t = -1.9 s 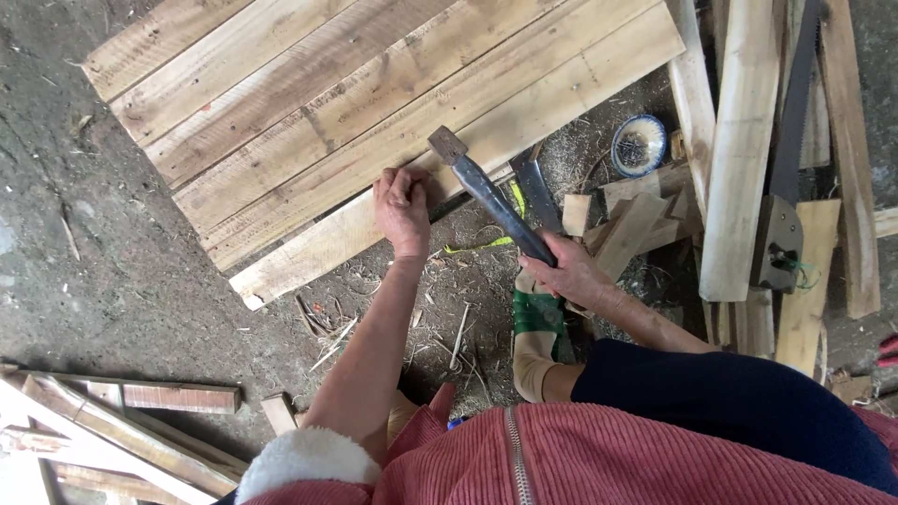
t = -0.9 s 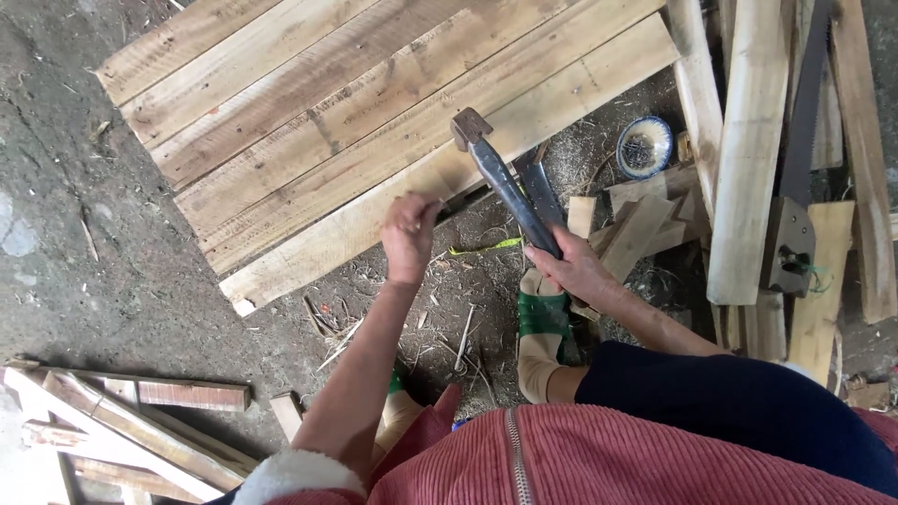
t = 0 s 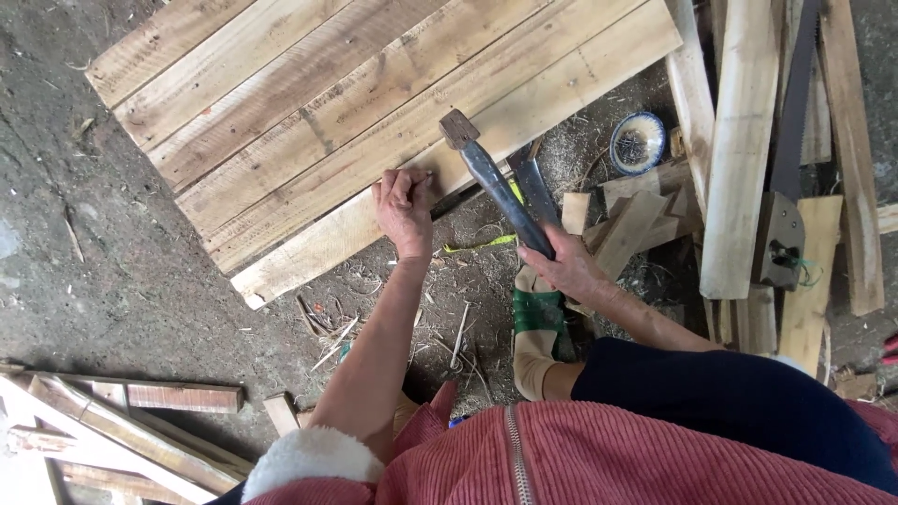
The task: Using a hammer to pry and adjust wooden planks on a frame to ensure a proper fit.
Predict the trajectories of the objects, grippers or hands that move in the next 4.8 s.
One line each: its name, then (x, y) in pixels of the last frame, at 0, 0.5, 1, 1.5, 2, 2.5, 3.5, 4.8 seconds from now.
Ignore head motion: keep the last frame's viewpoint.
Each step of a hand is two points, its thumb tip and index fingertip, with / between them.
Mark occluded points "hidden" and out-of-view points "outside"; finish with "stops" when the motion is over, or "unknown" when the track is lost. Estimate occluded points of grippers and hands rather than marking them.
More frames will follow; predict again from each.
claw hammer with dark handle: (494, 184) (487, 204) (481, 206) (477, 206) (489, 202) (475, 209) (481, 189) (477, 198)
right hand: (523, 249)/(528, 243) (519, 263)/(521, 256) (517, 264)/(515, 259) (518, 264)/(518, 264) (518, 261)/(523, 249) (500, 255)/(511, 235) (505, 232)/(514, 218) (503, 233)/(514, 215)

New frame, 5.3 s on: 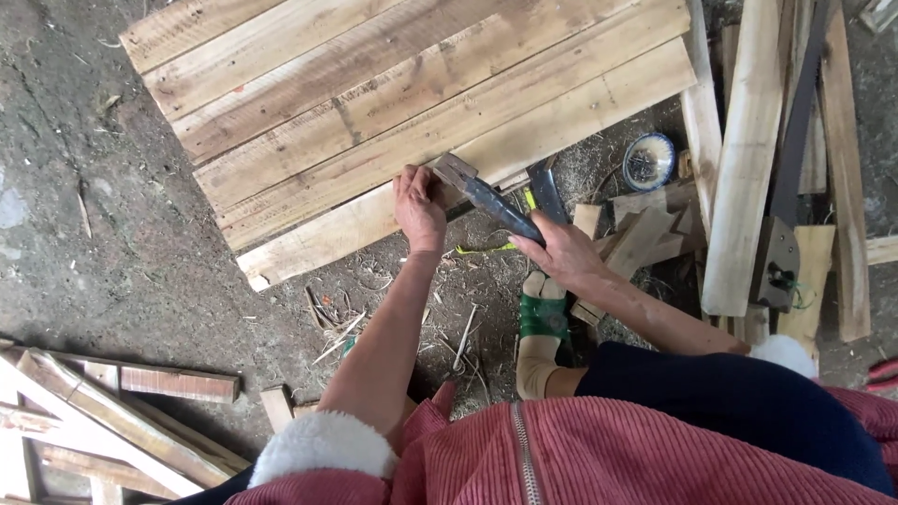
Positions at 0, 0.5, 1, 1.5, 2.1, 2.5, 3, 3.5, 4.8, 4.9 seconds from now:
left hand: (440, 188)/(437, 187) (435, 188)/(437, 190) (441, 192)/(439, 190) (441, 188)/(441, 188) (438, 192)/(435, 190) (443, 191)/(438, 188) (424, 177)/(432, 187) (439, 187)/(437, 186) (446, 183)/(434, 183) (447, 182)/(441, 185)

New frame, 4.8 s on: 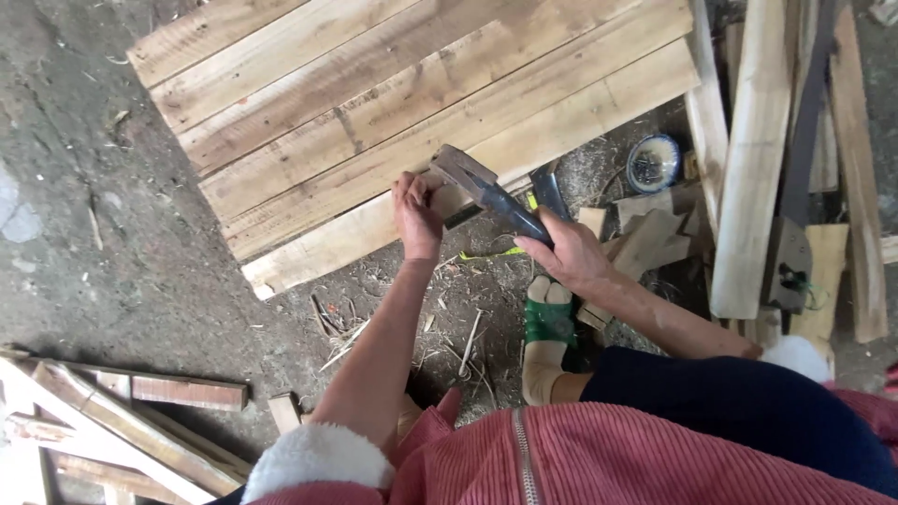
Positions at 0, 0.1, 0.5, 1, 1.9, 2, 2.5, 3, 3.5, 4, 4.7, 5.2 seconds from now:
claw hammer with dark handle: (494, 196) (494, 193) (498, 192) (498, 200) (515, 189) (514, 189) (503, 192) stops
long pale wooden plank: (474, 174) (474, 171) (475, 171) (470, 175) (468, 165) (468, 161) (477, 158) (476, 163) (487, 161) (483, 169) stops
left hand: (447, 186)/(436, 186) (448, 186)/(442, 188) (447, 188)/(441, 189) (445, 192)/(440, 188) (370, 210)/(380, 203) (372, 211)/(383, 204) (383, 200)/(404, 198) (455, 191)/(445, 182) (456, 182)/(449, 181) (459, 182)/(453, 183) (455, 184)/(451, 185) (453, 187)/(447, 186)

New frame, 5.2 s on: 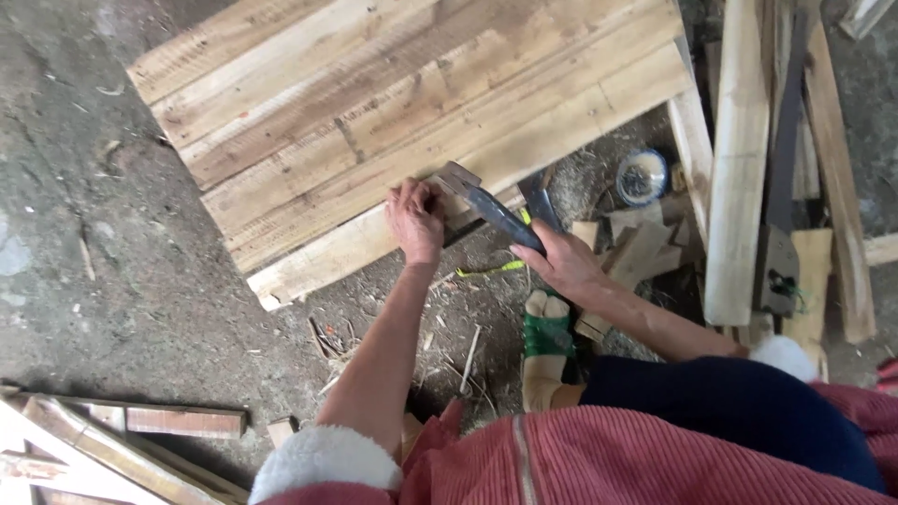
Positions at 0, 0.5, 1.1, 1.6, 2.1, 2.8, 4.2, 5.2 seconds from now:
left hand: (446, 200)/(440, 200) (446, 201)/(442, 200) (448, 197)/(441, 200) (451, 197)/(438, 200) (447, 197)/(440, 198) (449, 199)/(441, 200) (422, 213)/(427, 182) (433, 211)/(422, 162)

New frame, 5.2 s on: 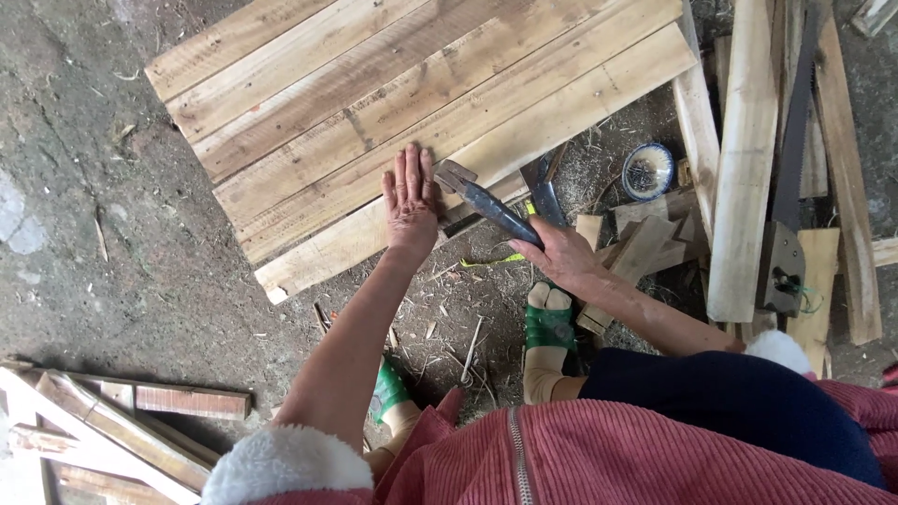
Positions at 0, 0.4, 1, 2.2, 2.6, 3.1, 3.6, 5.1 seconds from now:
claw hammer with dark handle: (488, 203) (508, 189) (511, 197) (499, 191) (503, 183) (505, 195) (510, 191) (524, 175)
long pale wooden plank: (476, 167) (478, 164) (476, 162) (479, 163) (476, 160) (473, 167) (479, 161) (478, 147)
wooden panel of planks on a frame: (391, 94) (391, 94) (391, 94) (391, 94) (391, 94) (391, 94) (391, 94) (400, 75)
left hand: (435, 202)/(424, 153) (436, 213)/(425, 151) (457, 180)/(447, 174) (457, 182)/(444, 178) (456, 183)/(444, 179) (456, 178)/(446, 176) (455, 179)/(445, 176) (432, 201)/(434, 139)
right hand: (515, 243)/(525, 233) (527, 237)/(536, 225) (525, 243)/(536, 231) (520, 236)/(534, 214) (522, 235)/(535, 210) (521, 239)/(534, 216) (525, 236)/(537, 212) (542, 222)/(550, 216)

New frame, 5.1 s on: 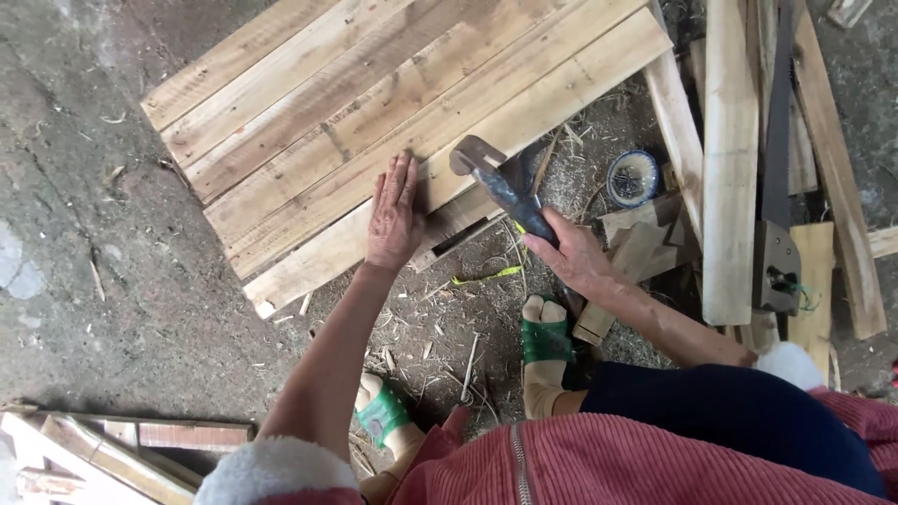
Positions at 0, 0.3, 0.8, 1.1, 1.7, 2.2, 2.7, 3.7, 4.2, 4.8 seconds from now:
claw hammer with dark handle: (504, 191) (483, 198) (483, 199) (486, 192) (479, 205) (482, 203) (479, 204) (480, 205) (482, 206) (484, 189)
left hand: (418, 221)/(415, 161) (443, 221)/(422, 158) (438, 189)/(430, 184) stops
right hand: (524, 235)/(533, 229) (506, 243)/(516, 223) (506, 243)/(515, 225) (504, 239)/(513, 219) (502, 244)/(511, 227) (506, 242)/(515, 224) (505, 239)/(513, 224) (505, 241)/(516, 221) (508, 244)/(518, 223) (514, 236)/(518, 211)

